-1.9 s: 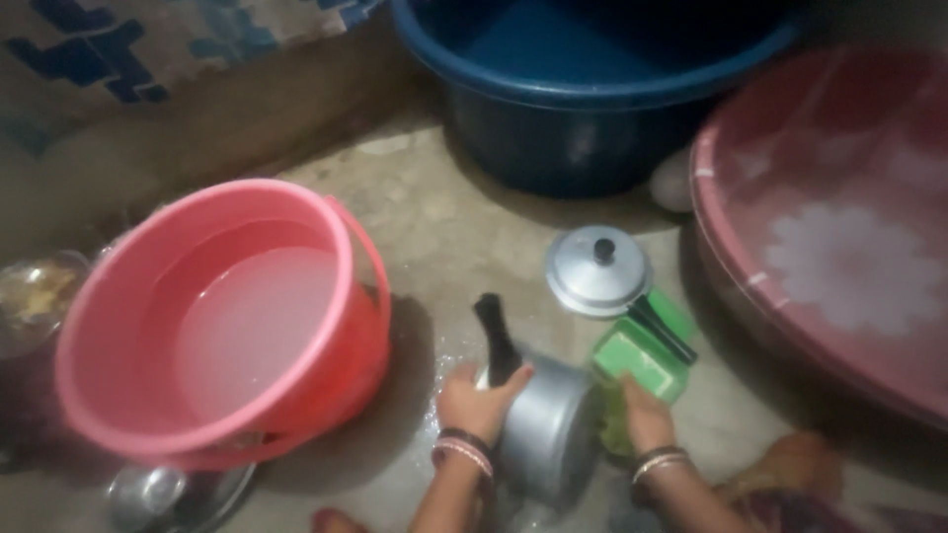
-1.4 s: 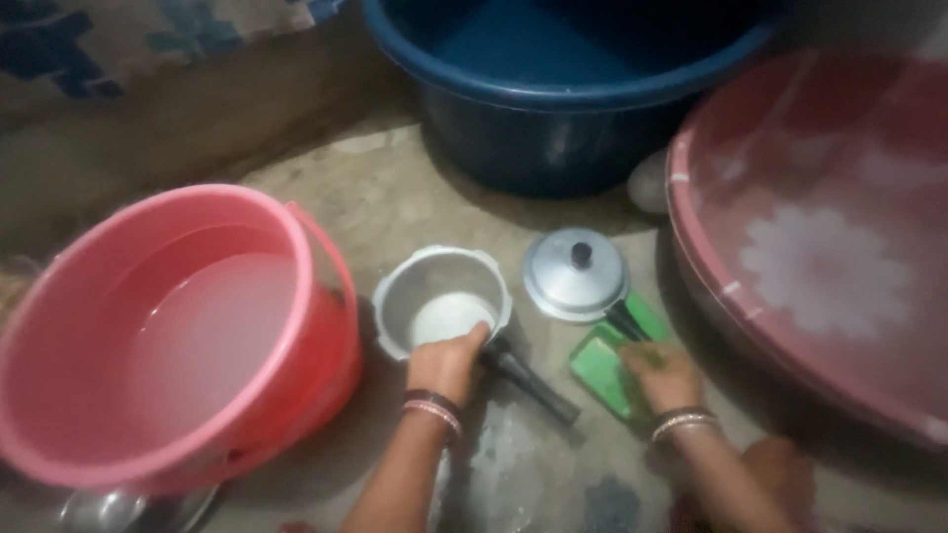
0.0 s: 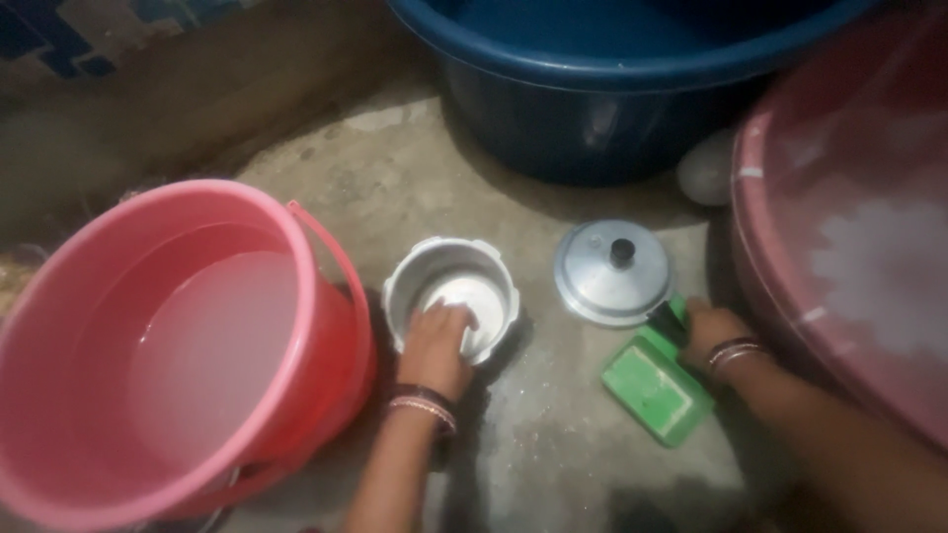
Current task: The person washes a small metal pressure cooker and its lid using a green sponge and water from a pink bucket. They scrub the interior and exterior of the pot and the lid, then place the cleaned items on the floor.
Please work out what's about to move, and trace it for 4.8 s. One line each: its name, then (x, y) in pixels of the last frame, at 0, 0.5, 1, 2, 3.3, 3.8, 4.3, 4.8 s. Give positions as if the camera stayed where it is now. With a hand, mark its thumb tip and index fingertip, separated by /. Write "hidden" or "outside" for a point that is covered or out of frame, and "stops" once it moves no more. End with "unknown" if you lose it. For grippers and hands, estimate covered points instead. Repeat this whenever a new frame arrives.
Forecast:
metal pressure cooker lid: (613, 271) (612, 259) (579, 260) (549, 426) (534, 461) (539, 450) (540, 454) (548, 450)
green scrubbing sponge: hidden hidden (729, 411) outside outside outside stops
black rubber gasket ring: hidden hidden hidden (548, 415) (536, 455) (540, 434) (541, 446) (548, 449)
left hand: (452, 349)/(470, 326) (564, 375)/(570, 368) (611, 363)/(612, 358) (535, 473)/(532, 468) (525, 530)/(510, 506) outside/(510, 517) (534, 529)/(509, 516) (490, 463)/(485, 442)
right hand: (684, 352)/(691, 323) (674, 337)/(688, 304) (652, 291)/(638, 307) (639, 394)/(629, 393) (521, 488)/(529, 475) (489, 432)/(501, 407) (469, 438)/(489, 432) (491, 419)/(498, 419)

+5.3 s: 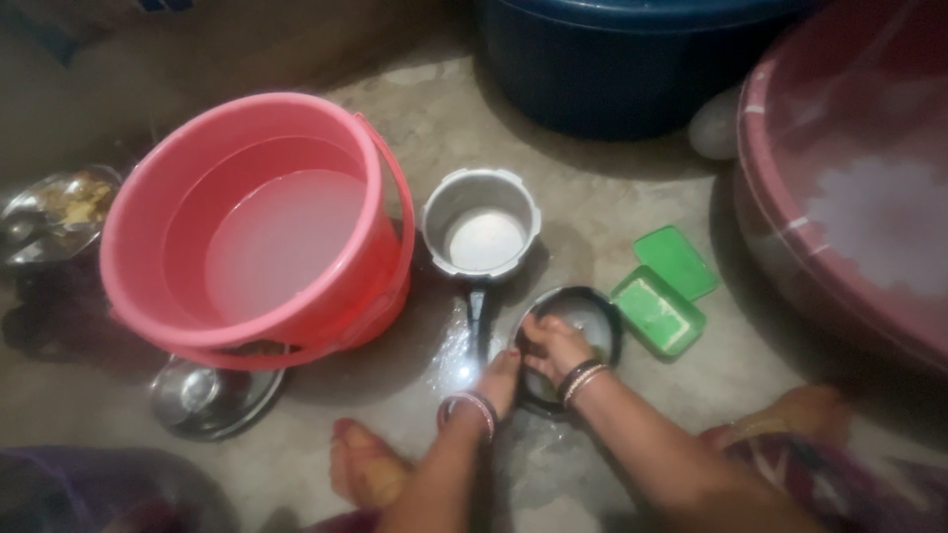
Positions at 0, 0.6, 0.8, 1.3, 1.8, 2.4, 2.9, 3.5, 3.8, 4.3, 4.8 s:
metal pressure cooker lid: (566, 343) (550, 328) (552, 333) (542, 341) (547, 346) (548, 344) stops
green scrubbing sponge: (567, 353) (567, 353) (567, 353) (567, 353) (567, 353) (508, 364) (542, 399) (639, 288) (639, 296) (552, 300) (543, 300)
black rubber gasket ring: (567, 348) (562, 338) (567, 344) (600, 242) (569, 220) (579, 230) stops
left hand: (512, 348)/(518, 354) (496, 345)/(507, 351) (501, 350)/(504, 356) (496, 356)/(490, 371) (507, 364)/(493, 371) (536, 408)/(520, 375) (534, 411)/(505, 379) (529, 406)/(500, 380) (524, 385)/(504, 373) (524, 377)/(507, 376) (524, 376)/(506, 374)
right hand: (527, 320)/(532, 325) (517, 348)/(521, 330) (513, 362)/(521, 336) (599, 279)/(586, 247) (577, 277)/(580, 255) (518, 387)/(518, 367) (565, 416)/(551, 391) (651, 301)/(646, 296) (646, 311)/(652, 303) (540, 333)/(559, 297) (571, 335)/(554, 293)

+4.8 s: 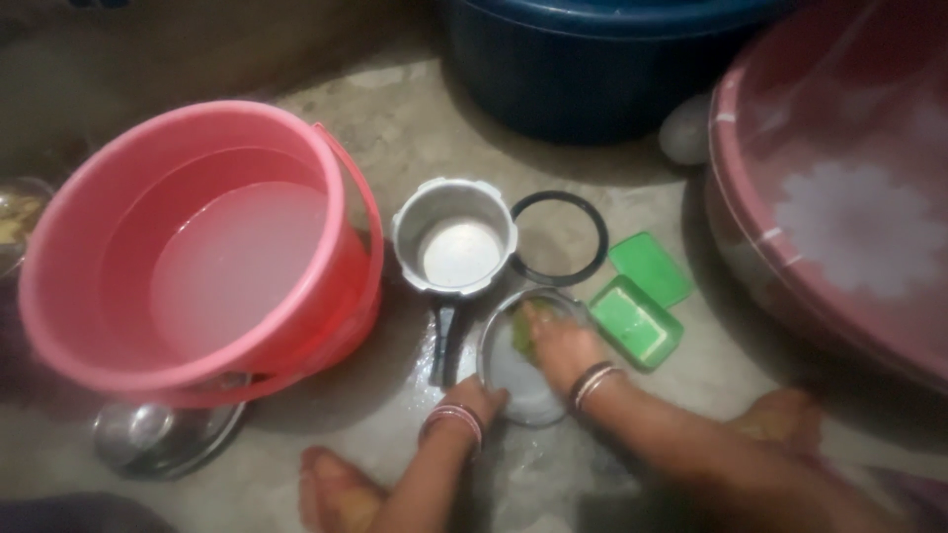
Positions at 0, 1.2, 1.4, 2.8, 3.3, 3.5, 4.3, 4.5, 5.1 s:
green scrubbing sponge: (526, 330) (542, 374) (521, 385) (543, 359) (528, 347) (510, 345) (511, 334) (516, 361) (514, 376)
right hand: (550, 345)/(532, 302) (565, 398)/(567, 395) (533, 404)/(545, 409) (554, 364)/(556, 354) (540, 364)/(553, 346) (522, 350)/(532, 347) (521, 348)/(534, 351) (520, 366)/(536, 376) (566, 370)/(551, 323)

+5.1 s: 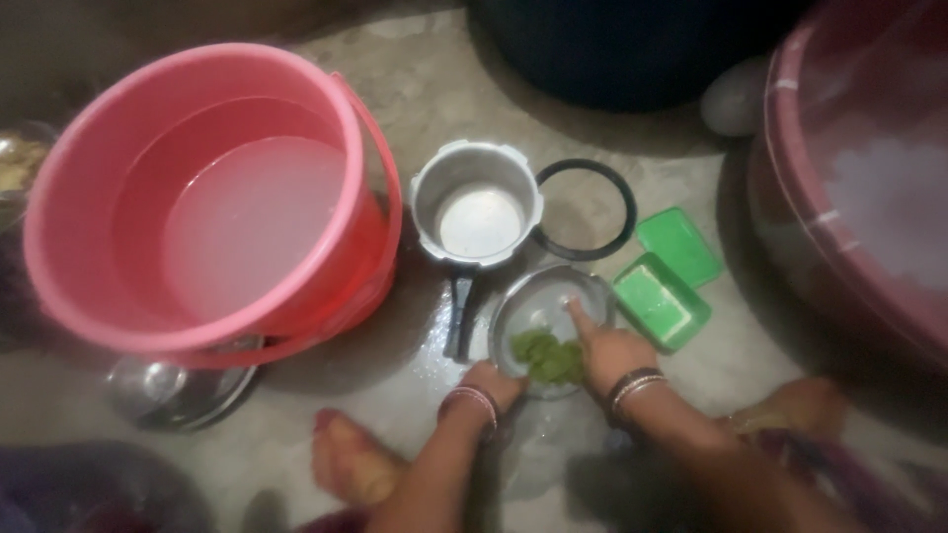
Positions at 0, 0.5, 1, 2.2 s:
green scrubbing sponge: (547, 357) (543, 353) (538, 354) (549, 320)
right hand: (589, 349)/(576, 300) (570, 348)/(555, 322) (564, 356)/(553, 337) (559, 317)/(573, 294)

